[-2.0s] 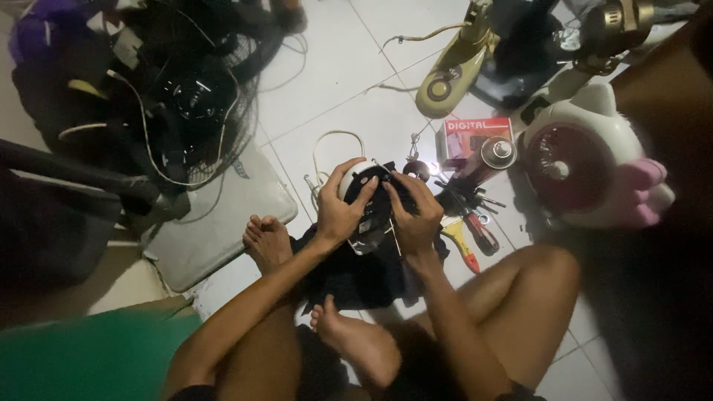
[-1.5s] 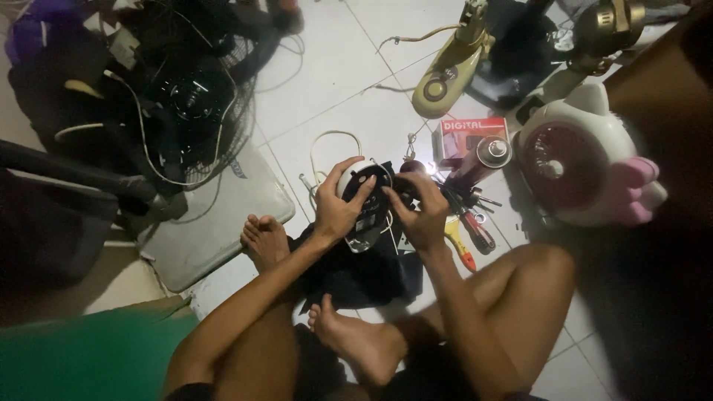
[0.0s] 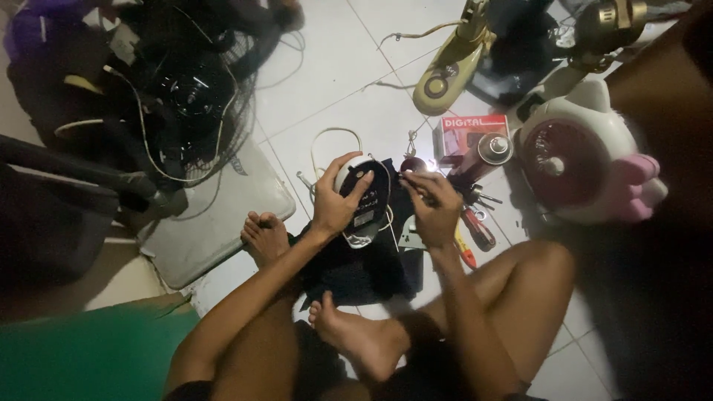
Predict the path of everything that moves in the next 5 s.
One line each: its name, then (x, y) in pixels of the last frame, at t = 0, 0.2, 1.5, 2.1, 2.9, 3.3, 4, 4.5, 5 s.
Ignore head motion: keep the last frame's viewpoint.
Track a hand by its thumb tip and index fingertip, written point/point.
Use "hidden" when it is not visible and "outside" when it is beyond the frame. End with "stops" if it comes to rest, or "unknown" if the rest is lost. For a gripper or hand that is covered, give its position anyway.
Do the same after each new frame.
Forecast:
white oval fan housing with wires and cord: (363, 203) (362, 201) (365, 199) (378, 192) (367, 208) (366, 213) (355, 208) (355, 202) (367, 204)
black cover plate with label and handwriting: (367, 200) (367, 197) (375, 206) (389, 212) (366, 227) (368, 234) (449, 229) (414, 230) (417, 230)
left hand: (374, 174)/(362, 151) (375, 175)/(363, 153) (296, 135)/(270, 111) (366, 174)/(332, 140) (359, 171)/(345, 151) (357, 174)/(348, 158) (340, 166)/(332, 158) (348, 171)/(332, 151) (336, 162)/(346, 154)
right hand: (408, 180)/(410, 174) (417, 176)/(420, 167) (417, 201)/(415, 191) (423, 226)/(420, 211) (385, 216)/(385, 197) (366, 213)/(377, 191) (478, 222)/(490, 210) (422, 232)/(436, 213) (384, 253)/(387, 234)

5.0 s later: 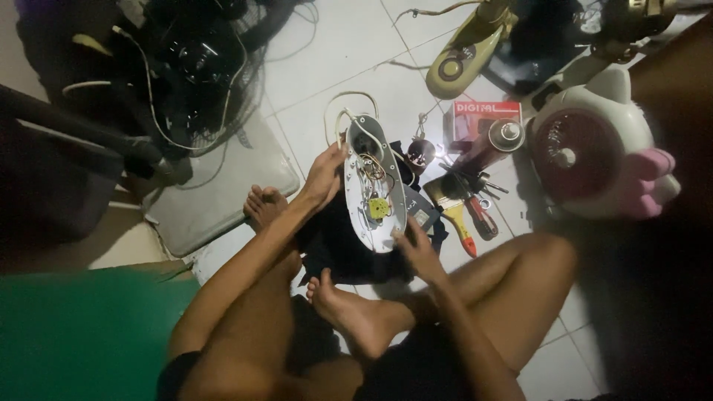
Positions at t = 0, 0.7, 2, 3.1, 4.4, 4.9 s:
white oval fan housing with wires and cord: (374, 186) (388, 202) (381, 211) (402, 191) (402, 199) (407, 185)
left hand: (345, 141)/(356, 134) (325, 139)/(328, 133) (357, 177)/(352, 158) (325, 229)/(318, 218) (391, 162)/(386, 157) (367, 134)/(369, 121)
right hand: (389, 236)/(393, 218) (405, 250)/(404, 246) (407, 255)/(405, 236) (414, 242)/(412, 224) (428, 249)/(432, 216) (439, 237)/(440, 200)

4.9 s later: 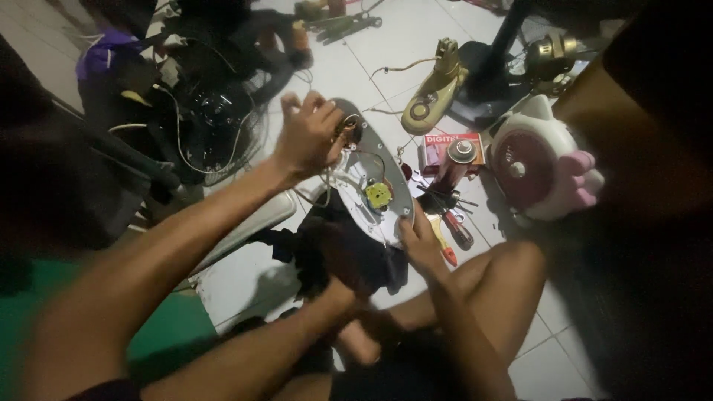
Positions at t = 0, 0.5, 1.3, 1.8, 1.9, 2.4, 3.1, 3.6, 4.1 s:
white oval fan housing with wires and cord: (373, 176) (373, 182) (376, 181) (375, 188) (376, 187) (377, 189) (384, 195) (389, 192) (374, 196)
left hand: (337, 132)/(337, 119) (361, 176)/(374, 160) (382, 152)/(375, 156) (351, 143)/(351, 143) (358, 149)/(352, 147) (333, 193)/(341, 180) (363, 198)/(365, 185) (353, 194)/(362, 191) (322, 198)/(316, 191)
right hand: (406, 225)/(405, 194) (404, 226)/(406, 198) (408, 230)/(401, 203) (409, 233)/(406, 203) (410, 232)/(407, 206) (411, 238)/(410, 213) (414, 245)/(414, 218) (413, 238)/(416, 220) (401, 235)/(407, 207)

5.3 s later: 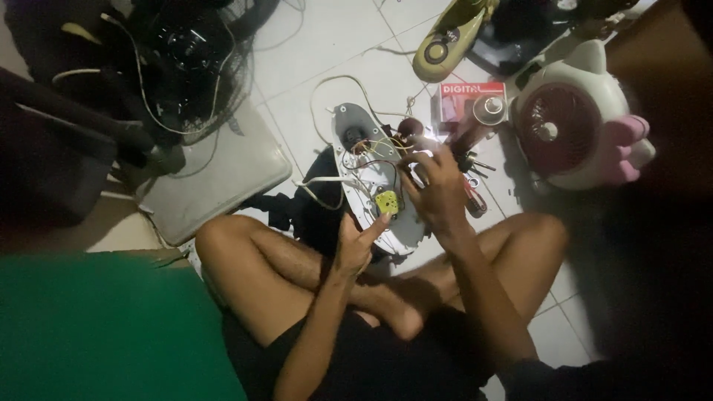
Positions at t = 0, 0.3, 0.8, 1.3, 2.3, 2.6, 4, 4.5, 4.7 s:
white oval fan housing with wires and cord: (375, 182) (367, 179) (360, 149) (361, 158) (366, 163) stops
black-handled screwdriver: hidden hidden (400, 230) (447, 248) (428, 242) (427, 243) (427, 227) stops
left hand: (394, 219)/(377, 195) (374, 214)/(361, 194) (375, 195)/(363, 172) (372, 204)/(360, 180) (371, 208)/(361, 183) (372, 207)/(363, 182) (374, 208)/(355, 179) stops
right hand: (397, 174)/(403, 163) (420, 178)/(422, 169) (397, 247)/(410, 225) (473, 274)/(467, 256) (438, 262)/(431, 241) (439, 264)/(433, 239) (433, 235)/(441, 228) (410, 263)/(426, 219) (425, 239)/(440, 220)

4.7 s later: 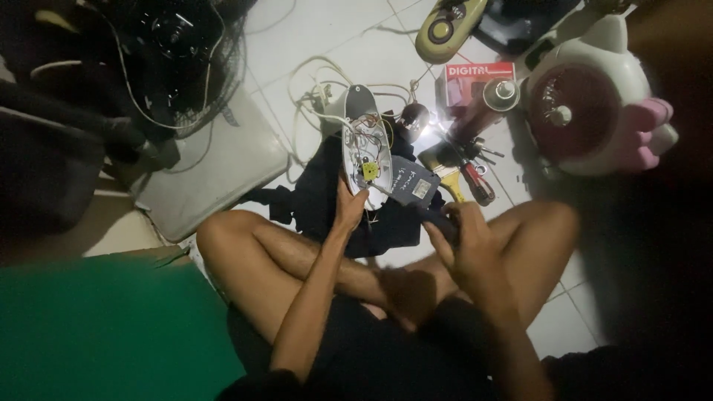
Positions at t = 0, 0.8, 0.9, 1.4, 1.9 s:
black-handled screwdriver: (427, 215) (428, 200) (427, 198) (429, 191) (428, 189)
right hand: (426, 228)/(443, 208) (439, 220)/(458, 181) (434, 216)/(448, 189) (438, 209)/(457, 182) (431, 200)/(452, 175)

